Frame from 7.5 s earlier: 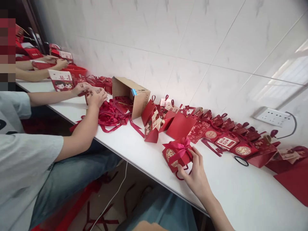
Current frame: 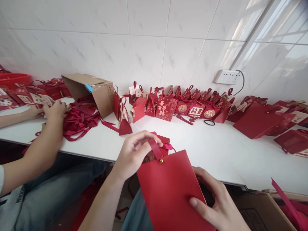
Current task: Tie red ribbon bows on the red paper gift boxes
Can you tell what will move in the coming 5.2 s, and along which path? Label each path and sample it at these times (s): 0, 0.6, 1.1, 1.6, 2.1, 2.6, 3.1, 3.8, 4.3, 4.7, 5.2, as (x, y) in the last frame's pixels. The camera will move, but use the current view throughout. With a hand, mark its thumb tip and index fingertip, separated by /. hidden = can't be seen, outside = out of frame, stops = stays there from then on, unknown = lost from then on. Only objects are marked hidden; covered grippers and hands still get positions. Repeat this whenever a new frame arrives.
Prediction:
tall plain red gift box with window and loop handle: (173, 192) (192, 203) (189, 167) (198, 190) (197, 195) (196, 201) (197, 205) (186, 192) (196, 172) (221, 158) (212, 171)
left hand: (156, 138)/(159, 145) (166, 158)/(158, 162) (177, 149)/(179, 127) (180, 158)/(196, 145) (183, 157)/(191, 149) (184, 159)/(190, 153) (186, 162)/(191, 163) (181, 153)/(185, 149) (177, 153)/(171, 139) (198, 186)/(182, 143) (186, 149)/(179, 134)
right hand: (190, 195)/(184, 169) (202, 191)/(176, 186) (226, 164)/(210, 164) (200, 156)/(201, 148) (201, 157)/(198, 154) (201, 160)/(199, 162) (201, 164)/(198, 168) (191, 155)/(189, 159) (212, 165)/(205, 154) (242, 167)/(228, 154) (254, 179)/(226, 164)

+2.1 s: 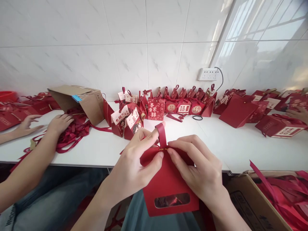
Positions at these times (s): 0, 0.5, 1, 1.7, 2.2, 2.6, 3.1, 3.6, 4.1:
tall plain red gift box with window and loop handle: (168, 182) (168, 187) (168, 189) (165, 182) (175, 163) (196, 148) (187, 160) (182, 149) (199, 142)
left hand: (159, 152)/(165, 143) (160, 153)/(165, 148) (161, 155)/(165, 156) (160, 149)/(165, 145) (155, 148)/(149, 137) (176, 175)/(162, 140) (161, 144)/(160, 132) (161, 137)/(150, 125) (196, 141)/(193, 126)
right hand: (173, 149)/(169, 147) (174, 152)/(171, 153) (174, 155)/(171, 159) (169, 149)/(168, 153) (190, 156)/(187, 148) (214, 153)/(204, 144) (220, 162)/(202, 153) (202, 151)/(191, 147) (207, 154)/(201, 153)

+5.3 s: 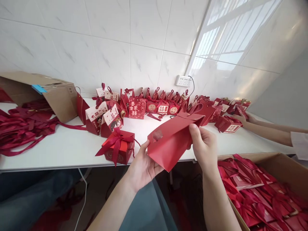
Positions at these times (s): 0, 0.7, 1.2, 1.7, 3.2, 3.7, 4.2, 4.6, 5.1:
tall plain red gift box with window and loop handle: (172, 139) (208, 163) (214, 173) (203, 162) (210, 171) (199, 165) (197, 176) (193, 152) (207, 167)
left hand: (151, 139)/(163, 141) (183, 181)/(173, 144) (186, 187)/(178, 147) (185, 179)/(179, 142) (184, 178)/(171, 143) (177, 165)/(169, 145) (171, 155)/(184, 166) (177, 165)/(168, 144) (181, 179)/(172, 146)
right hand: (192, 124)/(191, 143) (220, 172)/(216, 164) (222, 175)/(216, 170) (211, 162)/(202, 158) (223, 170)/(229, 162) (236, 171)/(226, 177) (226, 165)/(225, 192) (215, 162)/(209, 164) (214, 167)/(213, 169)

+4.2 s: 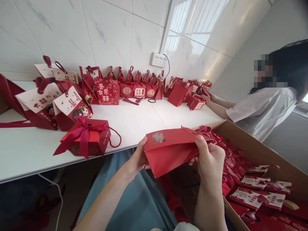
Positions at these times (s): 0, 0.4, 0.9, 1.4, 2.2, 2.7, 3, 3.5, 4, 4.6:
tall plain red gift box with window and loop handle: (173, 150) (169, 130) (181, 140) (170, 142) (161, 155) (157, 147) (157, 146) (156, 145) (161, 146) (171, 144)
left hand: (148, 136)/(162, 144) (154, 145)/(146, 127) (160, 156)/(149, 128) (144, 135)/(154, 137) (154, 169)/(150, 139) (135, 145)/(146, 140) (134, 140)/(143, 144) (143, 145)/(148, 145) (138, 139)/(151, 139) (147, 170)/(142, 131)
right hand: (196, 135)/(195, 157) (187, 135)/(183, 137) (186, 139)/(186, 141) (189, 139)/(191, 156) (176, 140)/(168, 141) (187, 142)/(179, 156) (183, 142)/(185, 162) (178, 137)/(183, 154) (190, 142)/(189, 162) (187, 153)/(186, 155)

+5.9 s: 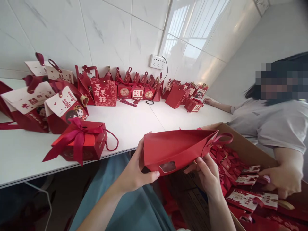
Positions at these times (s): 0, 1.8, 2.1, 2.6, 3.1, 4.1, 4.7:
tall plain red gift box with window and loop handle: (176, 151) (253, 164) (244, 155) (215, 147) (230, 161) (221, 156) outside
left hand: (160, 170)/(154, 137) (141, 139)/(154, 131) stops

